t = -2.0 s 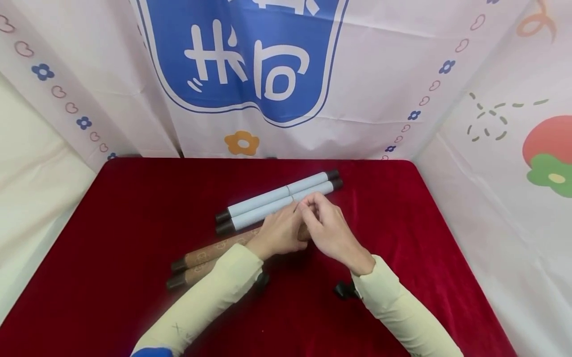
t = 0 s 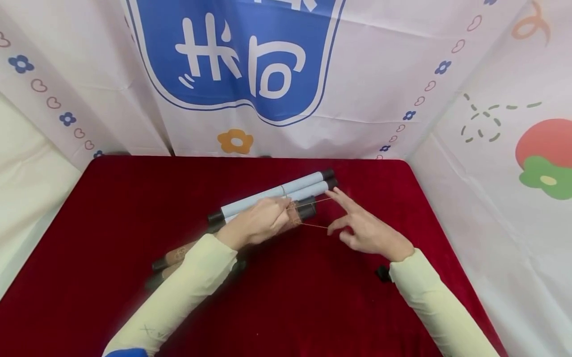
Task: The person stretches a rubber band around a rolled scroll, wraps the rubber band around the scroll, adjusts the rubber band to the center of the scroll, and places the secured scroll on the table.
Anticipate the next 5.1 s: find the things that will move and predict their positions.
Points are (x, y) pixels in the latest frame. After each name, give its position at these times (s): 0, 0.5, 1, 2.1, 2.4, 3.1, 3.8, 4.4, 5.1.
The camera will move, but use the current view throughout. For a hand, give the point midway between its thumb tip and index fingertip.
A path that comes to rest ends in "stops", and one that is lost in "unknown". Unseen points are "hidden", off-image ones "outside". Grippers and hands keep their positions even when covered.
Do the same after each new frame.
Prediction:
brown patterned scroll: (236, 241) (240, 245) (239, 247) (238, 247) (238, 247) (239, 247) (242, 245) (245, 245) (248, 242)
thin rubber band: (315, 214) (306, 213) (300, 215) (291, 222) (288, 223) (284, 226) (280, 227) (276, 228) (267, 231)
left hand: (283, 208) (287, 211) (289, 216) (294, 229) (290, 231) (285, 232) (281, 232) (279, 233) (272, 234)
right hand: (325, 234) (303, 232) (301, 204) (299, 203) (300, 203) (302, 202) (305, 201) (307, 200) (310, 198)

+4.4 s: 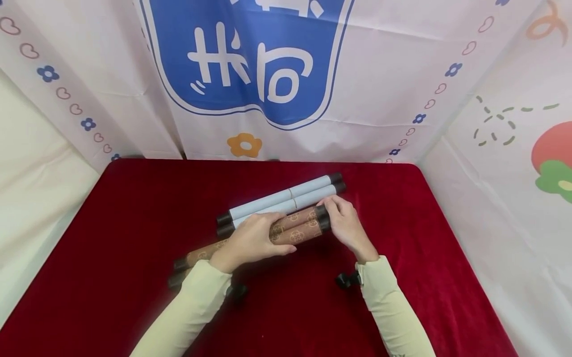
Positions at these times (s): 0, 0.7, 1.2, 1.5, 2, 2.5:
brown patterned scroll: (252, 246) (256, 243) (257, 242) (257, 243) (260, 241) (267, 240)
thin rubber band: (282, 230) (274, 233) (272, 235) (269, 237) (265, 239) (274, 238)
left hand: (285, 235) (279, 236) (277, 236) (281, 236) (262, 242) (260, 243)
right hand: (314, 203) (317, 201) (318, 200) (318, 201) (320, 200) (329, 200)

